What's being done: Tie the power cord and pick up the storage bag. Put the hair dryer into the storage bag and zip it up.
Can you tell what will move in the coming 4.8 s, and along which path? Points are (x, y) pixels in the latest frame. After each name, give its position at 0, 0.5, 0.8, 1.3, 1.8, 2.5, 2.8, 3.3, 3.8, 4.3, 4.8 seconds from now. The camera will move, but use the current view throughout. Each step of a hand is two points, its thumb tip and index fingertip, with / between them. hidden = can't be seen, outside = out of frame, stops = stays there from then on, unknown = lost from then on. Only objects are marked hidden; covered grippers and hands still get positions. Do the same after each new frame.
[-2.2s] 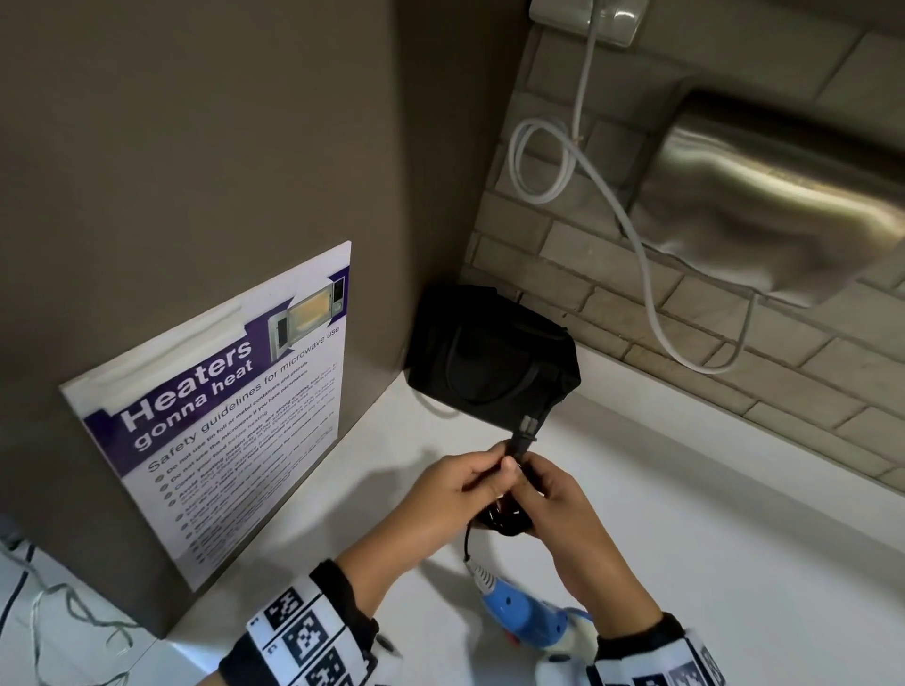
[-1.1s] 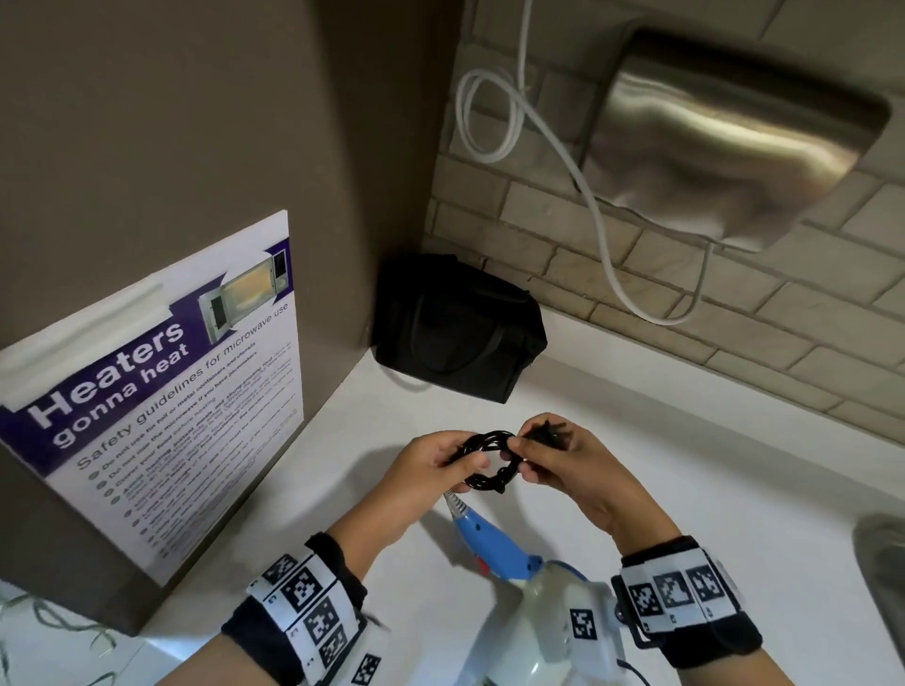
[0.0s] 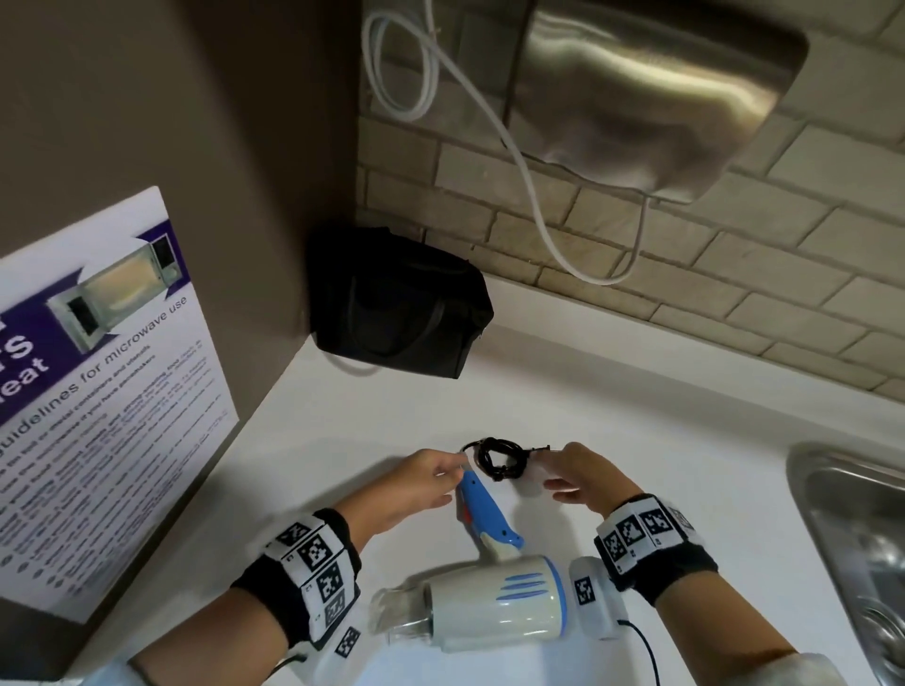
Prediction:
black storage bag with handles: (397, 301) (397, 301) (396, 306) (388, 425) (321, 490) (323, 482) (331, 465) (345, 465) (347, 446) (340, 417) (332, 425)
left hand: (460, 470)/(471, 461) (372, 464)/(385, 448) (326, 465)/(341, 447) (284, 457)/(322, 447) (280, 469)/(321, 441) (263, 447)/(270, 413) (272, 440)/(272, 392) (280, 421)/(273, 439) (287, 394)/(284, 407) (278, 393)/(269, 399) (251, 381)/(256, 347)
right hand: (535, 453)/(542, 465) (452, 379)/(461, 334) (447, 335)/(462, 297) (463, 383)/(458, 358) (440, 399)/(412, 391) (416, 387)/(409, 379) (377, 375)/(367, 365) (346, 409)/(335, 399) (270, 476)/(280, 484) (267, 535)/(245, 543) (470, 436)/(449, 429)

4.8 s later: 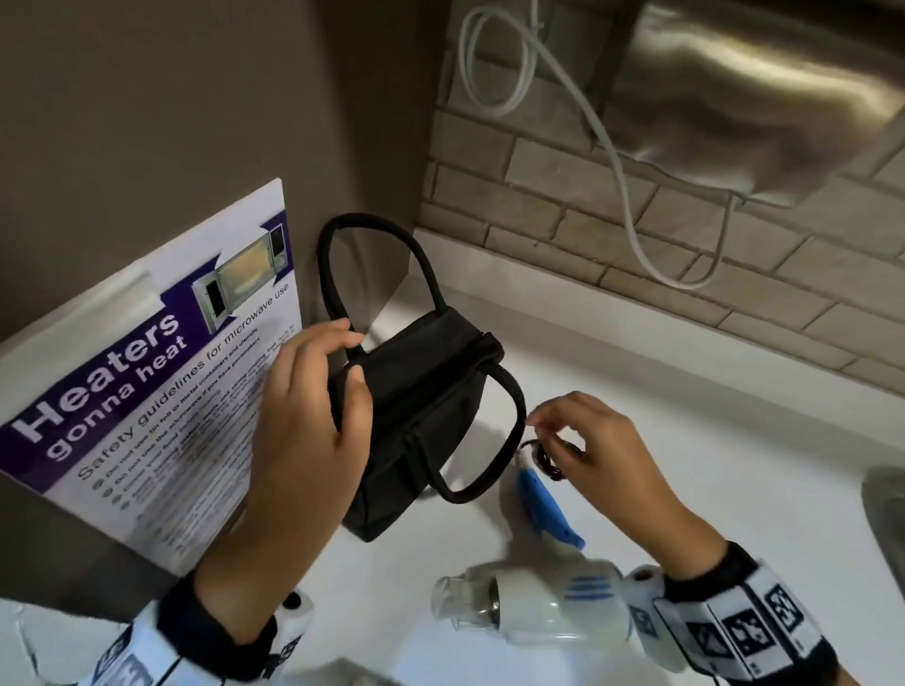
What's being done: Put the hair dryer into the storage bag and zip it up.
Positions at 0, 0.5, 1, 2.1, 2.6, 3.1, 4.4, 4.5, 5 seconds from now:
white and blue hair dryer: (544, 594) (544, 594) (586, 575) (570, 422) (508, 283) (415, 375) (410, 413) (408, 412) (399, 410)
coiled black power cord: (552, 458) (558, 458) (573, 455) (583, 326) (602, 218) (488, 266) hidden hidden hidden
black storage bag with handles: (410, 414) (401, 414) (401, 414) (401, 414) (402, 438) (394, 456) (406, 457) (407, 454) (411, 436)
left hand: (353, 367)/(358, 335) (570, 578)/(571, 538) (539, 631)/(576, 529) (516, 477)/(523, 367) (385, 352)/(391, 341) (363, 370)/(362, 352) (373, 450)/(378, 359) (361, 443)/(381, 366) (362, 383)/(350, 369)
right hand: (545, 435)/(526, 426) (563, 492)/(545, 457) (554, 468)/(548, 443) (533, 402)/(528, 350) (535, 294)/(541, 236) (450, 347)/(447, 303) (430, 396)/(416, 367) (435, 394)/(414, 380) (426, 401)/(421, 378)

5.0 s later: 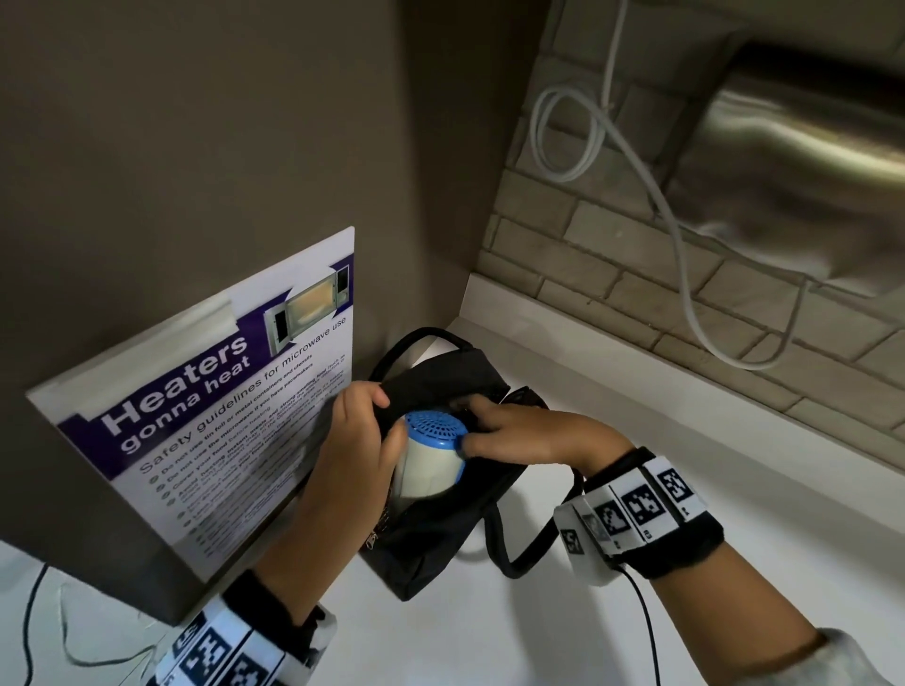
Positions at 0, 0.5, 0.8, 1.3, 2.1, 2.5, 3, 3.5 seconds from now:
white and blue hair dryer: (428, 453) (430, 441) (426, 436) (431, 429) (431, 429) hidden hidden hidden
black storage bag with handles: (438, 478) (445, 472) (443, 467) (444, 465) (458, 458) (467, 455) (471, 459) (466, 464)
left hand: (398, 419)/(389, 404) (399, 419)/(392, 406) (400, 417)/(394, 398) (394, 431)/(370, 414) (398, 488)/(401, 507) (388, 469)/(378, 493) (432, 471)/(425, 445) (422, 470)/(412, 476)
right hand: (457, 446)/(456, 422) (425, 434)/(454, 413) (435, 447)/(438, 408) (442, 415)/(446, 376) (468, 388)/(466, 379) (420, 449)/(416, 413) (425, 432)/(427, 438) (529, 378)/(537, 393)

